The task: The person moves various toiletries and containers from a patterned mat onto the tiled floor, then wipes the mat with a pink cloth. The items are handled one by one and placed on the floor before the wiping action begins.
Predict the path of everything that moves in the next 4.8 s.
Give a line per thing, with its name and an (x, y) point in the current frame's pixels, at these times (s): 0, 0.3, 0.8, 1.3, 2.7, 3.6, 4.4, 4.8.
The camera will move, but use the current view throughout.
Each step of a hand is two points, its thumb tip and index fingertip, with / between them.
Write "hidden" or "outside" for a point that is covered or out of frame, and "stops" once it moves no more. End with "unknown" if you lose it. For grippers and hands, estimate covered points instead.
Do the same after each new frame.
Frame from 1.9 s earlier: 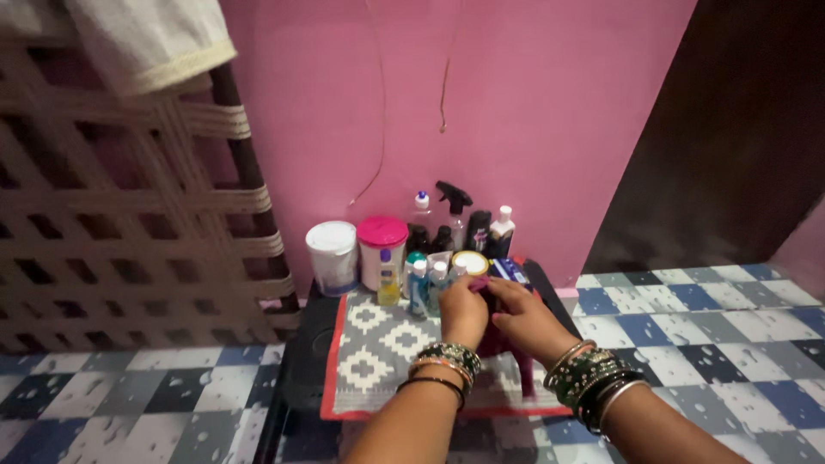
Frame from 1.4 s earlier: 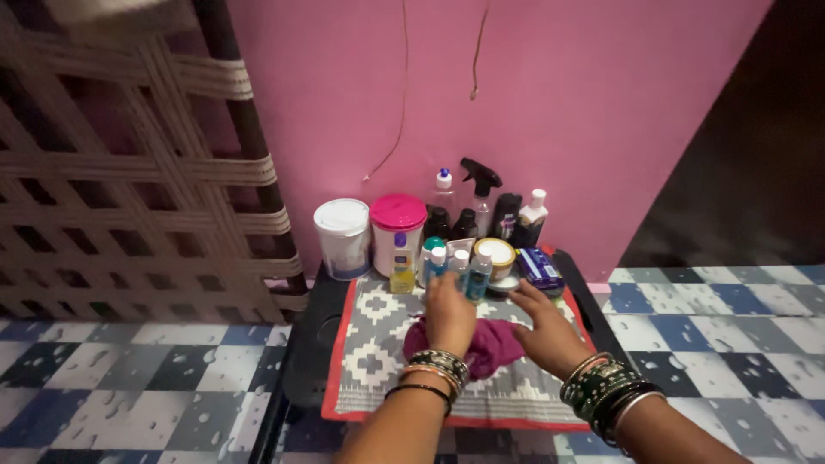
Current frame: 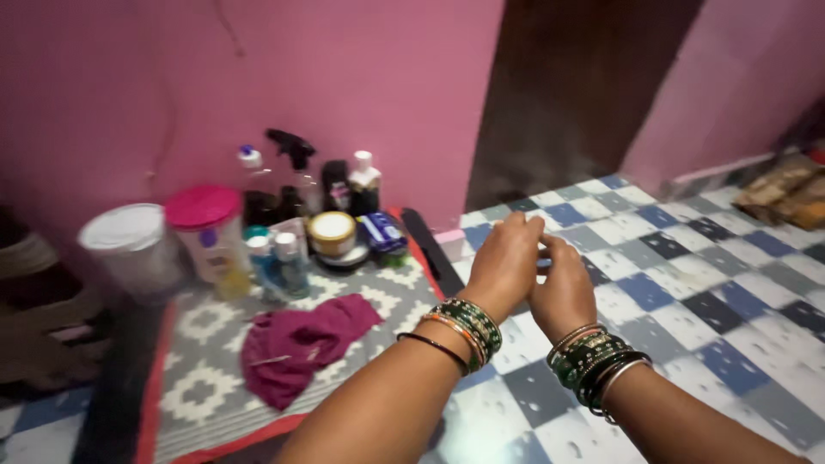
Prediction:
small teal bottle with white cap: (543, 262) (639, 315) (651, 374) (641, 387) hidden hidden hidden hidden
small clear greenish bottle with white cap: hidden hidden hidden hidden hidden hidden (616, 341) (620, 363)
left hand: (532, 247)/(534, 239) (627, 313)/(632, 307) (637, 379)/(648, 369) (644, 404)/(648, 394) (339, 247)/(322, 211) (402, 253)/(402, 235) (592, 362)/(618, 341) (604, 387)/(616, 361)
right hand: (524, 273)/(542, 236) (618, 320)/(629, 301) (638, 381)/(640, 371) (636, 400)/(641, 389) (369, 276)/(361, 239) (411, 263)/(409, 230) (612, 349)/(614, 339) (618, 371)/(620, 363)

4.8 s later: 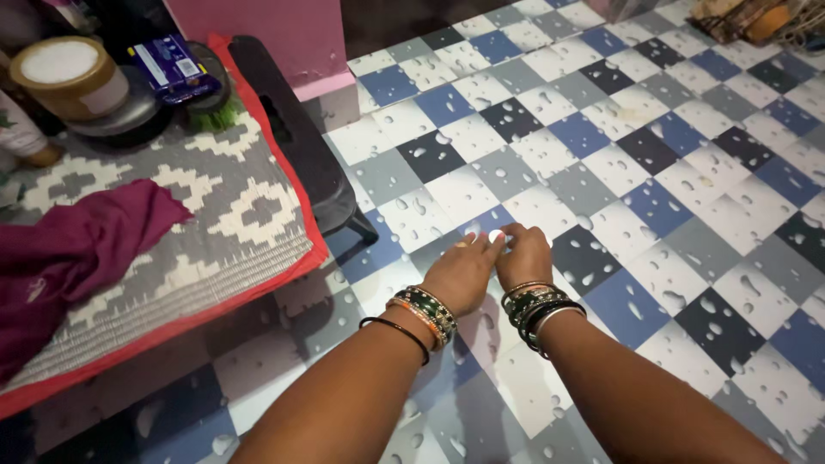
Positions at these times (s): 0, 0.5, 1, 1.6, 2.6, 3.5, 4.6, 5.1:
small clear greenish bottle with white cap: (496, 240) (488, 251) hidden hidden hidden hidden hidden (460, 281)
small blue bottle with white cap: outside outside outside outside (116, 73) (544, 192) hidden hidden
left hand: (479, 269)/(496, 234) (471, 283)/(488, 242) (468, 234)/(480, 198) outside outside (498, 226)/(535, 187) (500, 249)/(510, 221) (447, 179)/(462, 144)
right hand: (500, 243)/(503, 233) (487, 251)/(493, 243) (477, 222)/(482, 197) outside outside (533, 196)/(551, 173) (509, 228)/(512, 218) (457, 166)/(464, 134)

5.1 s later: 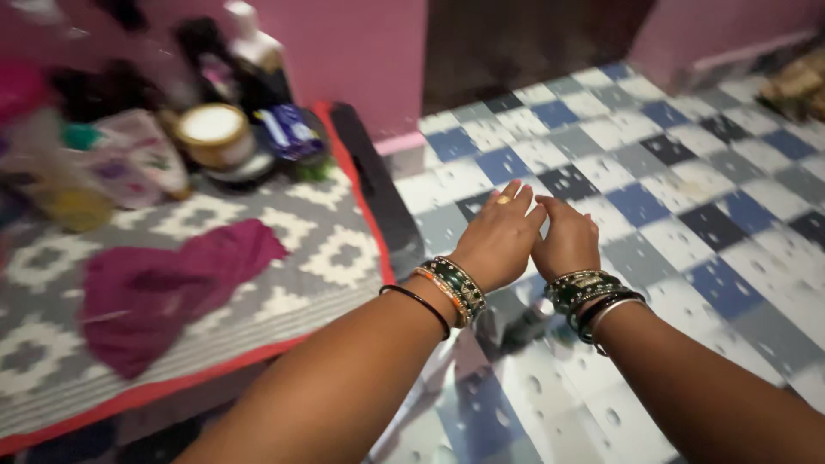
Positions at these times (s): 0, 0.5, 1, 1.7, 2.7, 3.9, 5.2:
blue-purple packet: (290, 131) (290, 131) (290, 131) (299, 117) (352, 139) (698, 285) (642, 383)
left hand: (522, 236)/(538, 209) (262, 176)/(251, 114) (195, 185)/(187, 133) (292, 185)/(294, 145) (346, 153)/(349, 159) (675, 306)/(677, 293) (669, 344)/(673, 324)
right hand: (529, 226)/(537, 199) (286, 193)/(287, 128) (284, 188)/(280, 131) (314, 163)/(303, 126) (361, 155)/(360, 142) (692, 303)/(704, 291) (634, 358)/(628, 369)

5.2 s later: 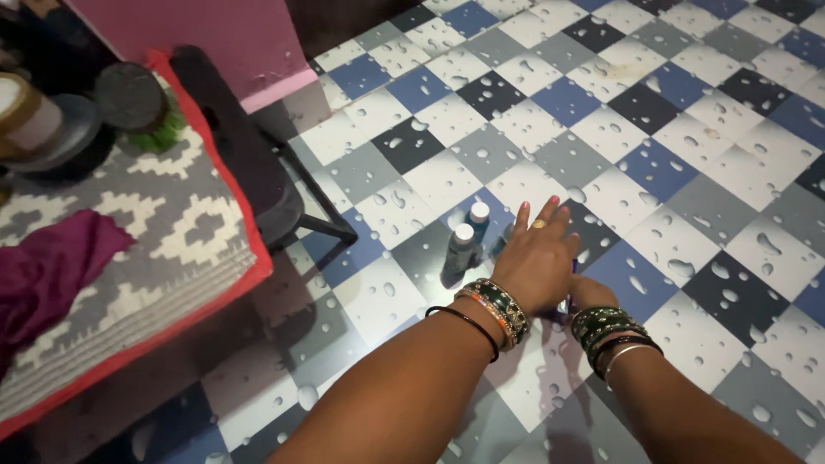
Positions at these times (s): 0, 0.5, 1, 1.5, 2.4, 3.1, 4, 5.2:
blue-purple packet: (567, 299) (556, 318) stops
dark oval scrub brush with green bristles: (135, 103) (135, 103) (135, 103) (150, 97) (142, 92) (590, 169) hidden hidden
left hand: (570, 262)/(573, 239) (449, 217)/(461, 182) (102, 151)/(68, 107) (152, 155)/(114, 106) (130, 139)/(101, 125) (591, 217)/(586, 184) (598, 262)/(601, 233) (22, 245)/(27, 178)
right hand: (559, 275)/(556, 286) (521, 192)/(527, 172) (160, 150)/(161, 112) (170, 117)/(183, 83) (203, 112)/(214, 99) (610, 194)/(606, 198) (573, 259)/(581, 260) (244, 180)/(260, 136)

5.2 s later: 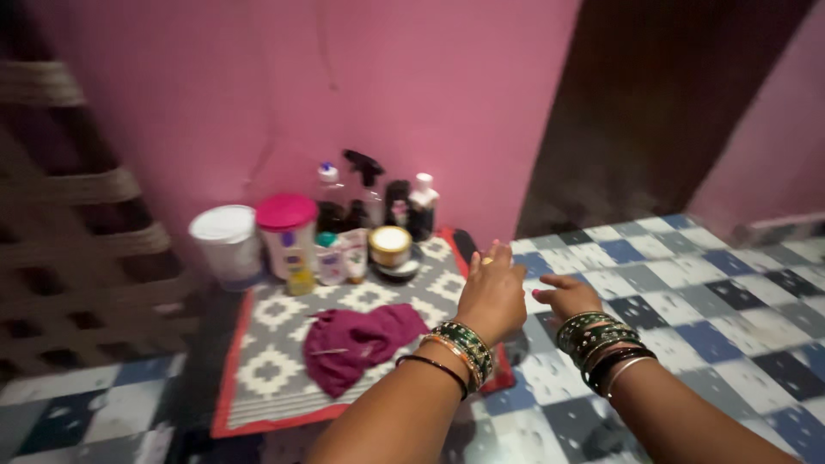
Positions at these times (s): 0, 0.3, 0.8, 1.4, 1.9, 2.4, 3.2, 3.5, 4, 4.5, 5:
white tube with leaf print and gold cap: (355, 254) (355, 254) (355, 254) (362, 245) (366, 250) (371, 263) (564, 295) (605, 341) (591, 369) (595, 385) (593, 376)
left hand: (516, 292)/(519, 273) (431, 274)/(428, 249) (347, 252)/(338, 227) (325, 262)/(320, 234) (326, 265)/(330, 246) (343, 269)/(347, 250) (537, 293)/(543, 293) (598, 345)/(599, 322) (588, 369)/(593, 360) (588, 385)/(597, 374) (591, 378)/(596, 366)
right hand: (537, 296)/(543, 279) (455, 277)/(459, 260) (377, 261)/(382, 231) (359, 253)/(352, 223) (365, 256)/(355, 233) (363, 252)/(362, 252) (574, 300)/(568, 290) (618, 343)/(615, 333) (599, 364)/(594, 360) (598, 371)/(594, 368) (605, 368)/(593, 357)

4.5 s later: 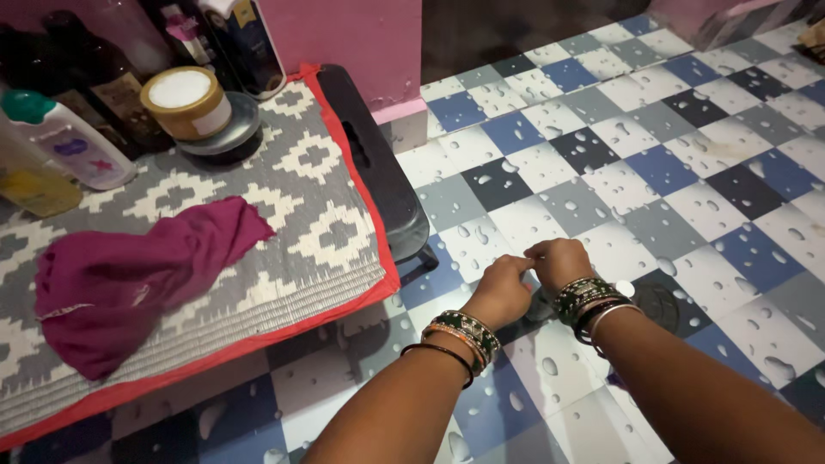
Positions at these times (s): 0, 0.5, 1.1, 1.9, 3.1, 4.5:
round gold jar with white lid top: (187, 102) (187, 102) (187, 102) (177, 94) (263, 83) (506, 314)
left hand: (522, 289)/(534, 269) (526, 278)/(532, 258) (302, 159)/(315, 109) (53, 159)/outside (191, 99)/(151, 58) (506, 326)/(493, 305)
right hand: (536, 260)/(530, 256) (544, 255)/(529, 241) (387, 171)/(371, 132) (172, 147)/(141, 68) (228, 103)/(264, 64) (516, 328)/(513, 321)

